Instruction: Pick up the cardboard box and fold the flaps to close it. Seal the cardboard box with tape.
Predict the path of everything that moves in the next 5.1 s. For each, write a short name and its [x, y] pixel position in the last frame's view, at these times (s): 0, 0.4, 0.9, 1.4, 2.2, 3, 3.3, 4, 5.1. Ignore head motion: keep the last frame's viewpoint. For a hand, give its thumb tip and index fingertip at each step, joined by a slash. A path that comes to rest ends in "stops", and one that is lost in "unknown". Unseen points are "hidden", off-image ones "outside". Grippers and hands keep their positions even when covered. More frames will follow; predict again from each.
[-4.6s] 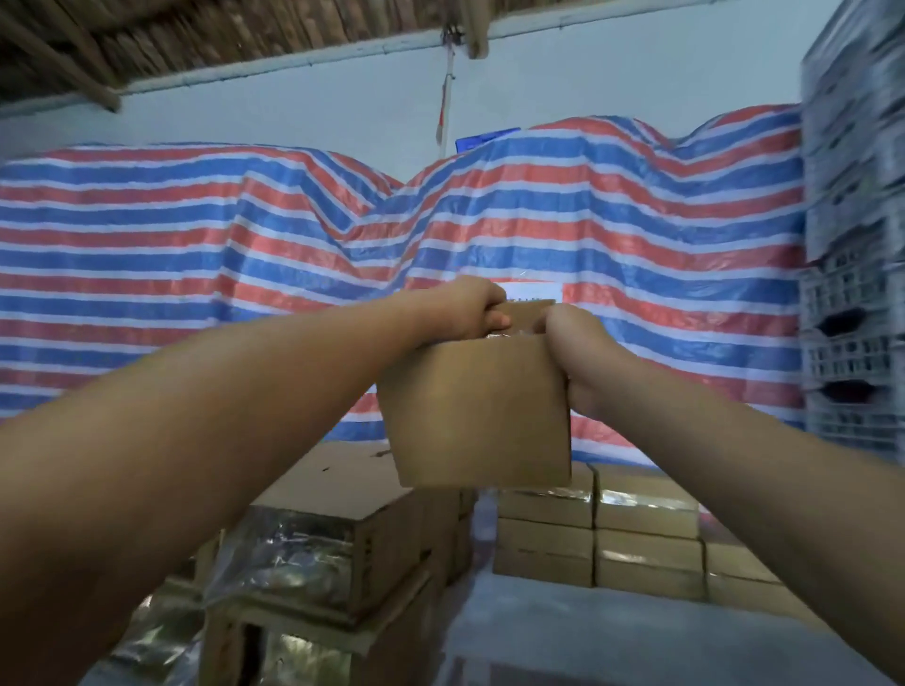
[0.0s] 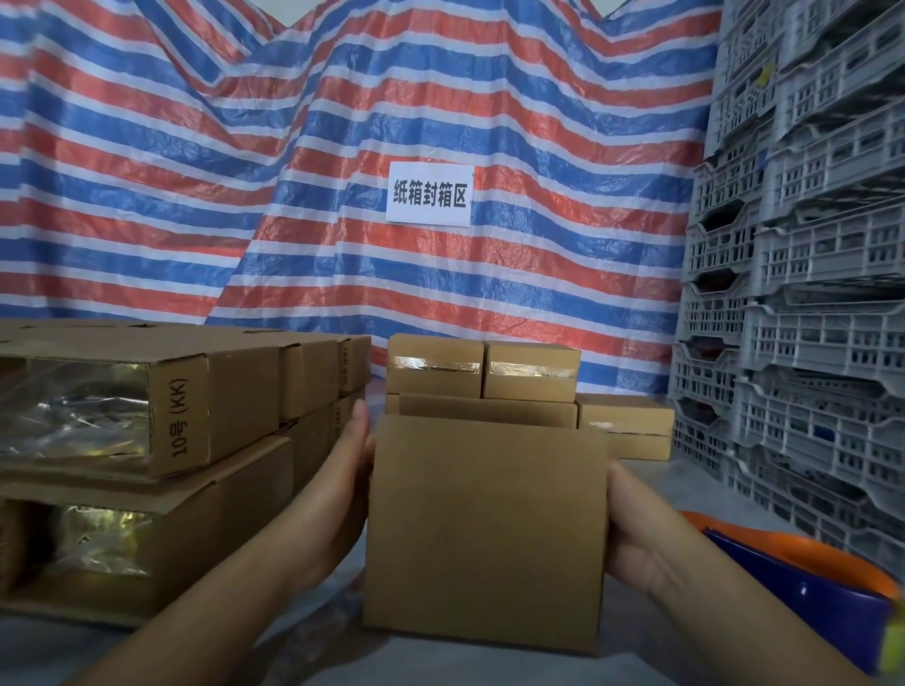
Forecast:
brown cardboard box: [486, 526] [484, 526] [485, 537] [485, 541] [490, 556] [487, 560] [484, 559] [481, 552] [481, 552]
orange and blue tape dispenser: [799, 591] [799, 591] [799, 591] [799, 591] [799, 591] [777, 595] [742, 564] [556, 378] [550, 396]
left hand: [359, 402]/[435, 437] [407, 428]/[428, 443] [412, 449]/[406, 419] [409, 444]/[396, 386] [568, 488]/[535, 411] [550, 505]/[530, 440] [549, 507]/[525, 443] [567, 486]/[524, 468] [456, 368]/[471, 385]
right hand: [546, 455]/[531, 483] [556, 441]/[530, 443] [543, 463]/[524, 444] [549, 460]/[539, 416] [547, 459]/[537, 455] [697, 550]/[781, 584] [699, 543]/[757, 558] [534, 299]/[531, 343] [507, 321]/[501, 353]

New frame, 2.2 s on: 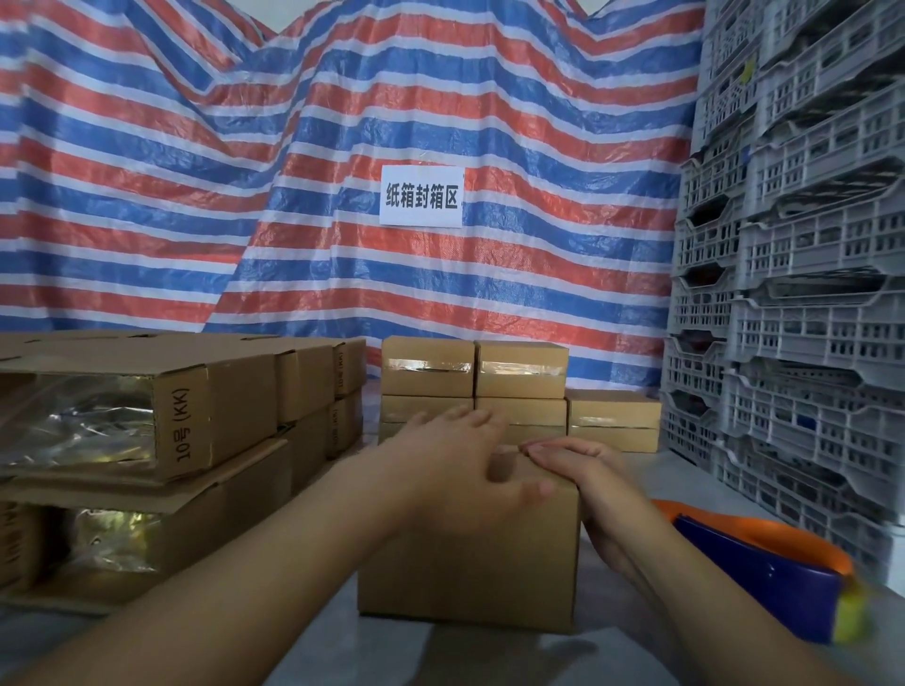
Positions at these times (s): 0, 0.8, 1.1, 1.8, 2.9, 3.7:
orange and blue tape dispenser: [764, 569] [738, 574] [708, 547] [527, 380] [521, 396] [507, 400]
left hand: [542, 481]/[516, 410] [527, 497]/[512, 437] [526, 499]/[507, 440] [541, 478]/[505, 463] [440, 372]/[454, 387] [406, 405]/[416, 398]
right hand: [527, 454]/[518, 451] [669, 535]/[747, 565] [673, 529]/[727, 542] [510, 306]/[510, 346] [485, 326]/[483, 356] [454, 338]/[468, 370]

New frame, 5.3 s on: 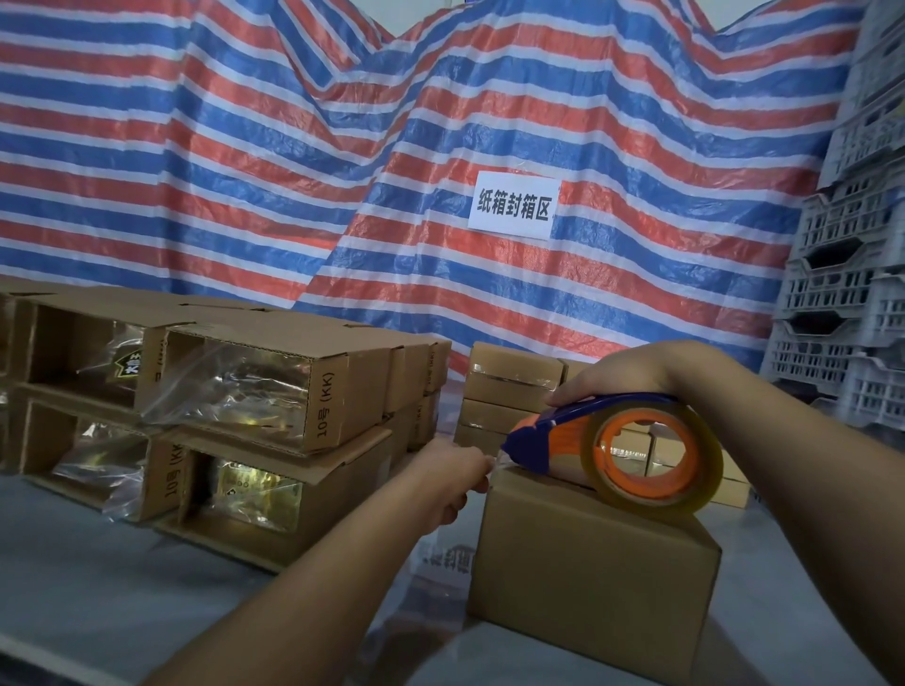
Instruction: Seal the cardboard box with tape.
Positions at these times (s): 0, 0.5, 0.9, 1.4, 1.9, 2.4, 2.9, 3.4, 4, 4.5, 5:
orange and blue tape dispenser: [625, 451] [627, 450] [659, 450] [702, 449] [713, 477] [761, 477] [777, 519] [843, 545] [878, 553] [878, 623] [871, 681]
left hand: [487, 461]/[487, 479] [471, 469]/[477, 488] [515, 451]/[502, 474] [508, 443]/[492, 452] [599, 474]/[577, 455] [606, 521]/[570, 457] [666, 531]/[617, 447] [686, 559]/[645, 467] [729, 584]/[702, 485] [730, 585]/[715, 498] [735, 591]/[710, 497]

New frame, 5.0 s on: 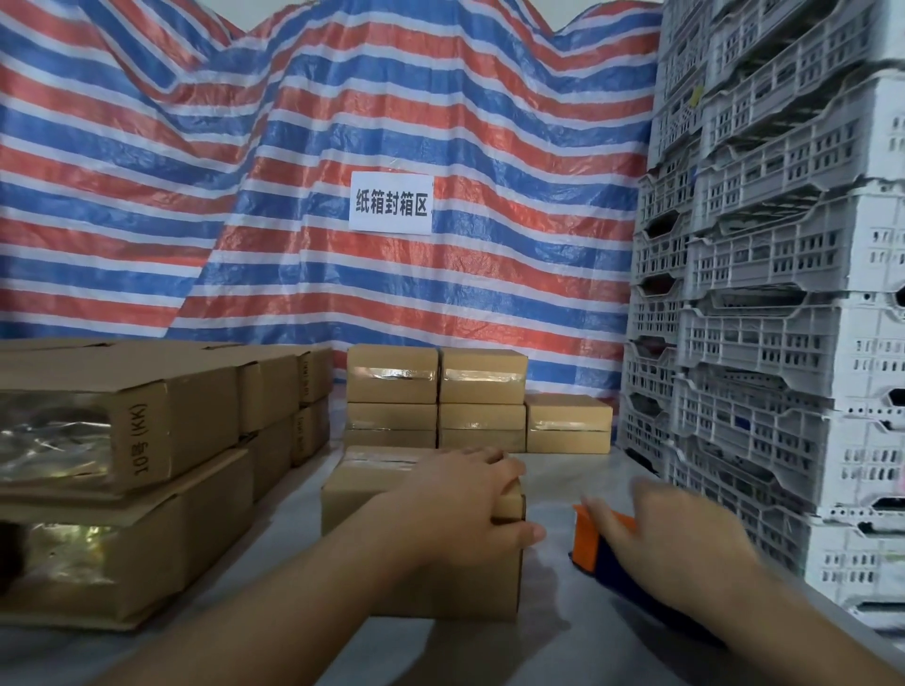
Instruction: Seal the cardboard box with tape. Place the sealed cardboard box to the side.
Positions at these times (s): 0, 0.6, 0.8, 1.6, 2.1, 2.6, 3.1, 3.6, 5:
brown cardboard box: [423, 537] [421, 532] [419, 534] [596, 343] [583, 366] [574, 381] [569, 379] stops
orange and blue tape dispenser: [651, 573] [657, 553] stops
left hand: [541, 528]/[531, 453] [370, 445]/[350, 404] [350, 457]/[340, 433] [567, 306]/[548, 315] [595, 366]/[558, 330] [577, 363]/[555, 363] [559, 360]/[550, 341] [532, 292]/[513, 303] outside/[7, 275]
right hand: [580, 488]/[626, 519] [490, 448]/[502, 440] [484, 467]/[510, 455] [621, 305]/[632, 336] [597, 330]/[609, 357] [590, 355]/[595, 368] [600, 345]/[615, 360] [580, 277]/[579, 301] [165, 297]/[180, 286]

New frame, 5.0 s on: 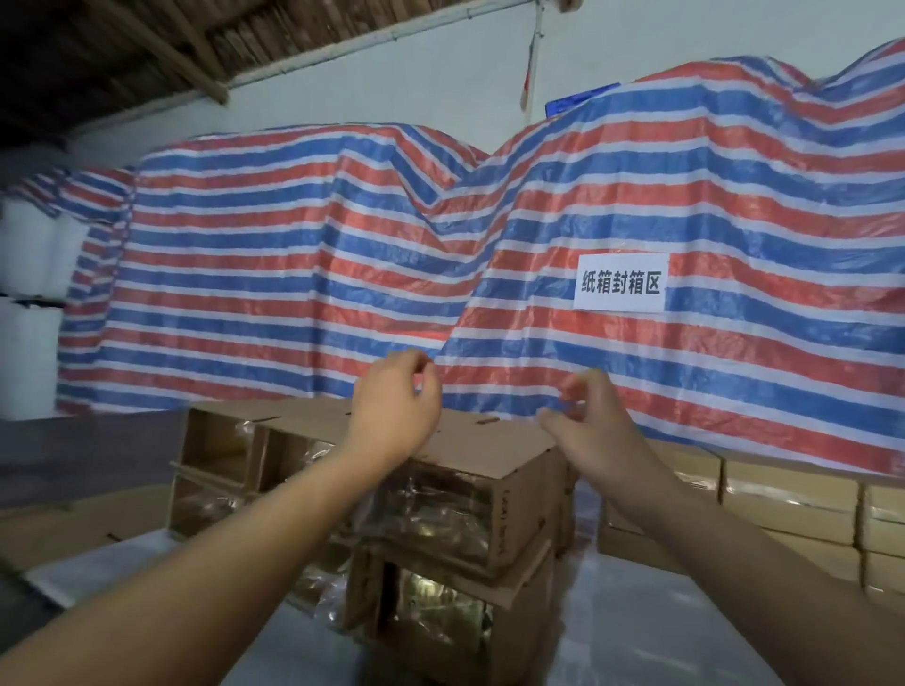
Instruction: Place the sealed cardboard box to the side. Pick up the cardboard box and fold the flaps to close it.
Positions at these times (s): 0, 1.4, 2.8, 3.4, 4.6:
brown cardboard box: [464, 495] [768, 626] outside outside outside
left hand: [431, 360]/[434, 375] [684, 487]/[685, 492] [858, 616]/[815, 616] [857, 571]/[780, 604] [679, 545]/[727, 583]
right hand: [539, 399]/[550, 391] [822, 513]/[788, 502] [847, 602]/[833, 615] [843, 583]/[842, 593] outside

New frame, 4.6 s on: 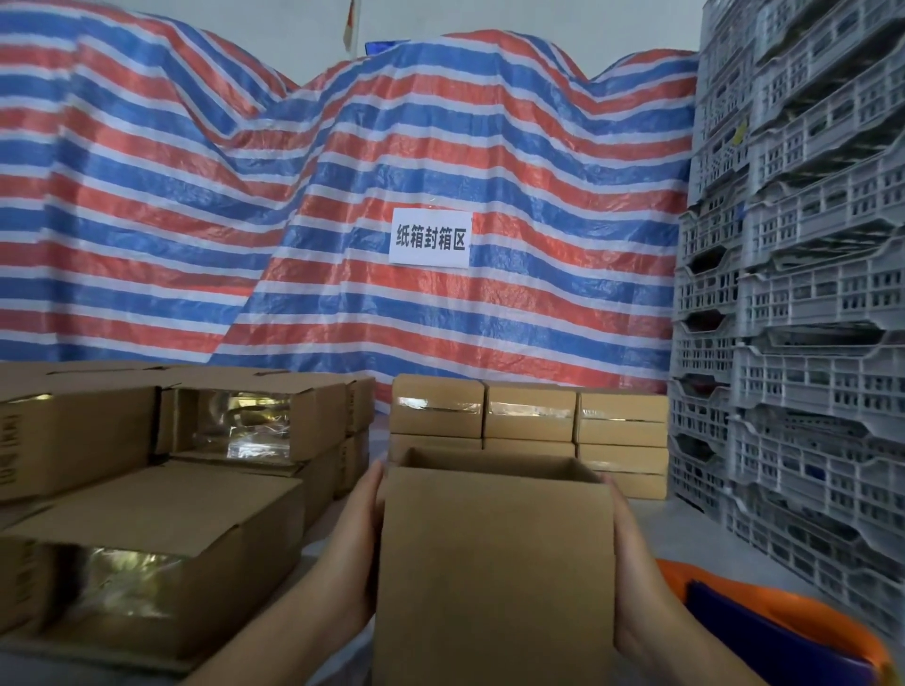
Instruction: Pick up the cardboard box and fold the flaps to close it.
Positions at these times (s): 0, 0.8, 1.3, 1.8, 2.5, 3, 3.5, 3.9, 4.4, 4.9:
orange and blue tape dispenser: [778, 634] [778, 634] [778, 634] [778, 634] [778, 634] [778, 634] [778, 634] [778, 634] [756, 640] [693, 513]
brown cardboard box: [495, 573] [497, 581] [494, 586] [495, 586] [495, 595] [495, 604] [495, 612] stops
left hand: [387, 452]/[430, 479] [409, 502]/[433, 501] [369, 469]/[431, 494] [419, 479]/[441, 502] [429, 508]/[395, 421] [418, 510]/[423, 479] [582, 562]/[553, 471] [566, 570]/[544, 499] [567, 570]/[544, 498] [562, 524]/[545, 486]
right hand: [605, 470]/[541, 513] [606, 468]/[543, 508] [554, 499]/[536, 520] [572, 476]/[530, 501] [553, 521]/[548, 452] [554, 517]/[545, 518] [556, 521]/[544, 519] [567, 483]/[557, 497] [683, 598]/[753, 627] [663, 477]/[718, 534]

